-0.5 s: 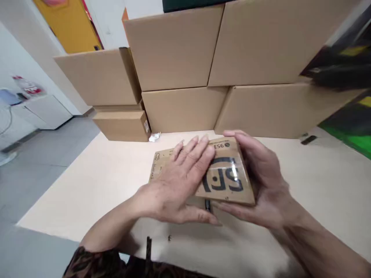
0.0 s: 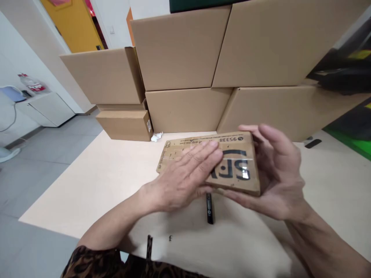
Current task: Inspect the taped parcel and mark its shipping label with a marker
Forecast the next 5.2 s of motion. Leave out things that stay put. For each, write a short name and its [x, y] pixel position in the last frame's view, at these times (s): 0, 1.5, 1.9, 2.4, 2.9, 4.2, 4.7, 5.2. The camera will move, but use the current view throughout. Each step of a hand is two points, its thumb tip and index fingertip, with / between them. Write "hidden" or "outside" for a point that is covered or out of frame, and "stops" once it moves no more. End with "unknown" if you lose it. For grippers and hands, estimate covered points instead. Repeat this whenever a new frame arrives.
cardboard parcel with yellow tape: [210, 164] [225, 159] [215, 148] [222, 146] [212, 142] [210, 137] [211, 151] [215, 151]
left hand: [213, 190]/[226, 149] [186, 152]/[184, 124] [194, 159]/[170, 122] [215, 183]/[179, 126] [180, 141]/[174, 120] [191, 169]/[185, 139] [183, 146]/[169, 121] [181, 144]/[174, 123]

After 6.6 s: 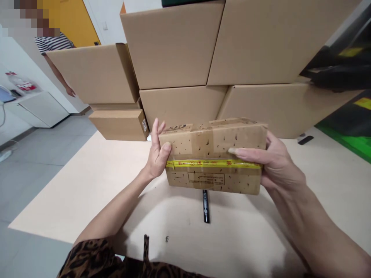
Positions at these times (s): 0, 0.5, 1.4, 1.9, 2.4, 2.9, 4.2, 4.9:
cardboard parcel with yellow tape: [213, 157] [209, 155] [203, 143] [206, 153] [212, 151] [218, 149] [203, 163] [200, 163]
left hand: [166, 147]/[157, 119] [180, 146]/[164, 125] unknown
right hand: [229, 148]/[238, 125] [226, 140]/[243, 107] [219, 182]/[245, 120] [233, 196]/[255, 135] [226, 185]/[265, 111] [231, 183]/[267, 109] [227, 141]/[224, 129] [215, 154]/[221, 135]

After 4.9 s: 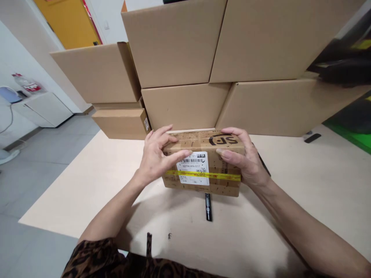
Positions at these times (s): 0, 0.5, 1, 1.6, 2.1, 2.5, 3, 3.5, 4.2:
cardboard parcel with yellow tape: [202, 161] [198, 165] [219, 148] [205, 129] [208, 129] [201, 137] [191, 163] [202, 145] [196, 122]
left hand: [191, 151]/[179, 143] [213, 179]/[210, 144] [184, 150]/[184, 130] [163, 128]/[176, 122] [175, 141]/[171, 122] [170, 137]/[163, 124] [169, 131]/[176, 127] unknown
right hand: [218, 152]/[223, 133] [216, 161]/[221, 137] [253, 121]/[253, 123] [224, 142]/[226, 119] [231, 137]/[232, 120] [229, 136]/[233, 127] [220, 149]/[214, 130] [229, 134]/[227, 125] [239, 125]/[230, 127]

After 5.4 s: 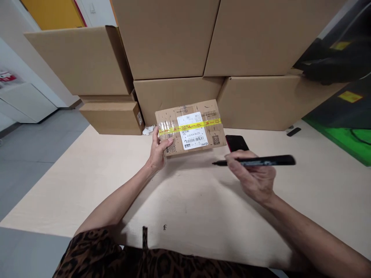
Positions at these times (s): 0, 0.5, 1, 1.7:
cardboard parcel with yellow tape: [190, 128] [194, 132] stops
black marker: [255, 161] [237, 148] [234, 151] [215, 183]
left hand: [174, 138]/[162, 125] [179, 142]/[167, 128] stops
right hand: [224, 161]/[223, 162] [211, 141]/[216, 145] [209, 144]/[212, 148] [213, 187]/[218, 188]

